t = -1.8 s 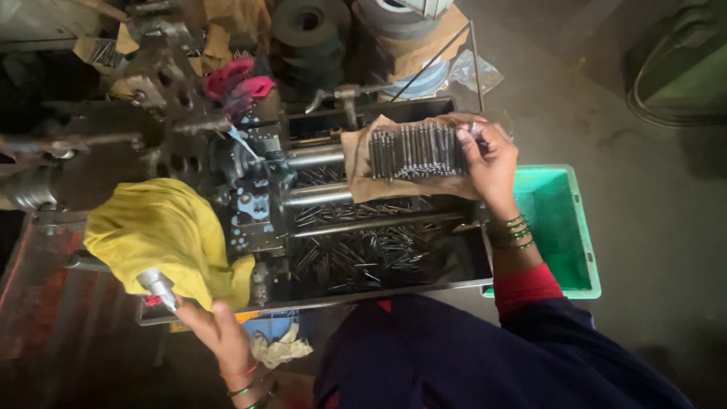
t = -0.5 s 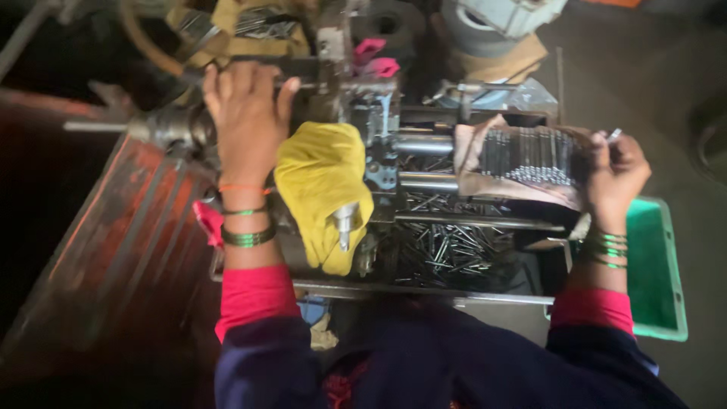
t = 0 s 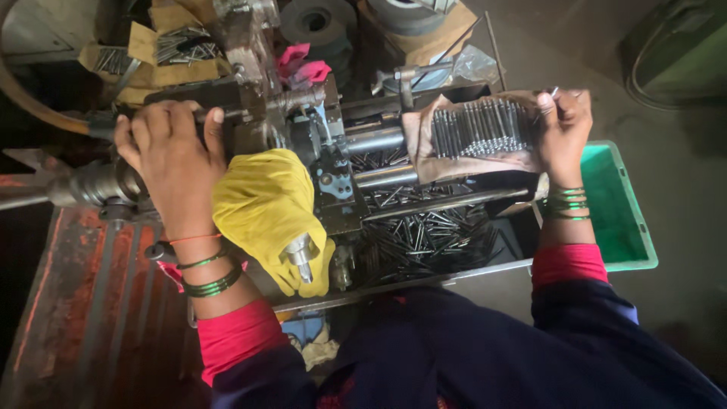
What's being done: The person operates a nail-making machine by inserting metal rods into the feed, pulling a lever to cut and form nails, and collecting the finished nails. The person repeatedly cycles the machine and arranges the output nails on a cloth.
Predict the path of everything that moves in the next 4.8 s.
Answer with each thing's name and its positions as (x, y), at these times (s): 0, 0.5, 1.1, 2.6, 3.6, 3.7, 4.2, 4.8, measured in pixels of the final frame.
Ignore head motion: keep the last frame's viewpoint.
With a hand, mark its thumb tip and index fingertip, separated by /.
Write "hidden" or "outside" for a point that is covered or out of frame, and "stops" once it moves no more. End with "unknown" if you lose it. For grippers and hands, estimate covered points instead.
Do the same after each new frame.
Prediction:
metal rod: (553, 94) (424, 130) (344, 140) hidden hidden hidden hidden (368, 133)
right hand: (542, 94)/(543, 97) (420, 132)/(417, 127) (352, 136)/(350, 134) (323, 143)/(335, 145) (323, 145)/(336, 146) (324, 146)/(337, 146) (336, 140)/(341, 144) (379, 127)/(376, 124)

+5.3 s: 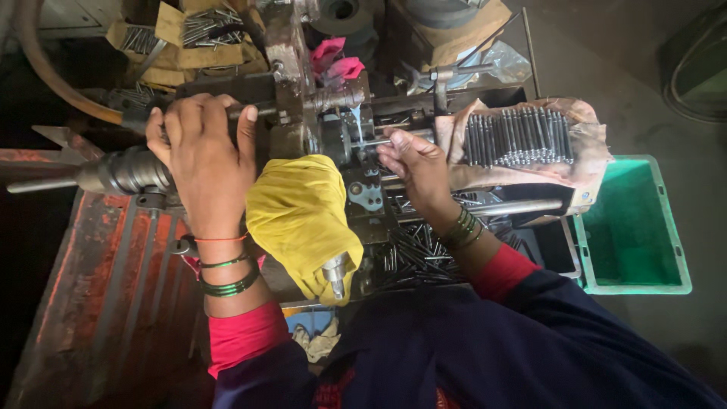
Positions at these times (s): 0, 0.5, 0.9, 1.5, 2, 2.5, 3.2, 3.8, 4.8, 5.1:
metal rod: (384, 141) (360, 145) hidden hidden hidden hidden hidden hidden hidden hidden
metal rod: hidden hidden hidden hidden hidden hidden (585, 134) (604, 125) (618, 107) (618, 108)
left hand: (249, 113)/(230, 111) (246, 112)/(228, 111) (243, 120)/(227, 115) (241, 130)/(228, 125) (240, 126)/(230, 120) (246, 126)/(238, 119) (244, 114)/(229, 112) (240, 117)/(222, 112) stops
right hand: (399, 139)/(388, 134) (386, 148)/(365, 132) (391, 152)/(372, 131) (564, 112)/(569, 105) (567, 110)/(580, 107) (577, 109)/(589, 110) (603, 100)/(608, 103) (617, 101)/(626, 103) (597, 109)/(596, 100) (583, 111)/(590, 105)

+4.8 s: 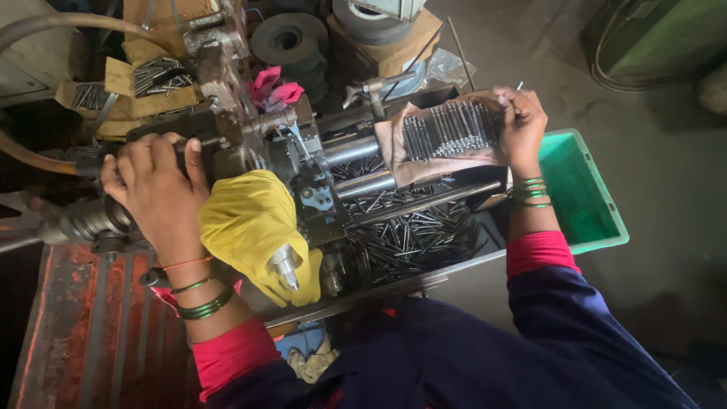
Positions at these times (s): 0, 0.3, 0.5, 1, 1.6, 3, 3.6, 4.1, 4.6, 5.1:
metal rod: (517, 90) (517, 90) (516, 90) (513, 90) (515, 90) (363, 141) (350, 154) (351, 153) (347, 158) (331, 151)
right hand: (502, 95)/(498, 87) (491, 97)/(495, 92) (496, 93)/(494, 87) (488, 98)/(492, 93) (491, 100)/(493, 95) (360, 143)/(354, 144) (323, 155)/(330, 166) (330, 158)/(328, 158) (337, 150)/(330, 147) (323, 156)/(325, 153)

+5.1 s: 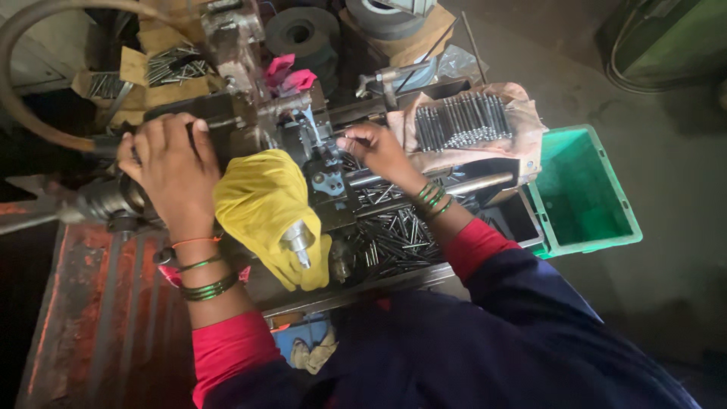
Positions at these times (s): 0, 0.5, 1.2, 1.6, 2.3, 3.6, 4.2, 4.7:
metal rod: (344, 137) (348, 153) hidden hidden hidden hidden (364, 124) (340, 135)
right hand: (336, 142)/(338, 139) (330, 136)/(331, 139) (325, 138)/(329, 134) (321, 141)/(330, 139) (323, 141)/(330, 145) (324, 143)/(329, 142) (366, 119)/(363, 122) (359, 125)/(349, 126)

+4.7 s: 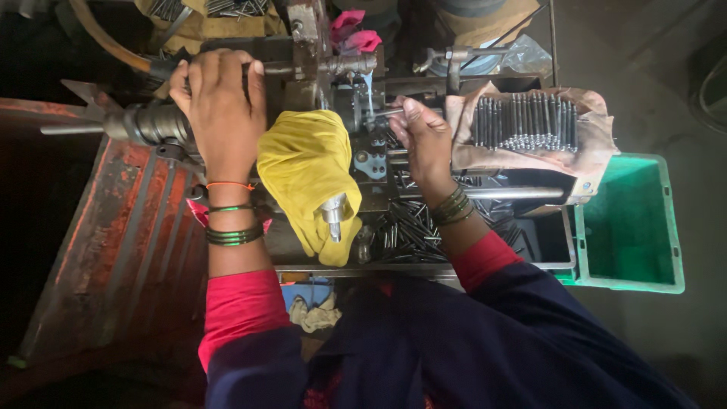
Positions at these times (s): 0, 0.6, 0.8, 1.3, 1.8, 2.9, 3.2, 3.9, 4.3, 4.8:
metal rod: (389, 111) (375, 114) (367, 116) hidden hidden hidden hidden hidden hidden hidden
metal rod: hidden hidden hidden hidden hidden hidden (563, 129) (434, 111) (427, 117) (428, 117)
left hand: (255, 68)/(247, 62) (254, 67)/(246, 60) (251, 74)/(245, 69) (237, 77)/(234, 76) (233, 83)/(230, 78) (242, 77)/(239, 76) (241, 77)/(237, 72) stops
right hand: (412, 104)/(401, 103) (407, 117)/(389, 103) (395, 116)/(372, 100) (397, 128)/(380, 107) (556, 98)/(555, 81) (561, 96)/(567, 95) (590, 84)/(590, 92) (416, 105)/(416, 103) (411, 118)/(409, 111) (410, 116)/(407, 108)

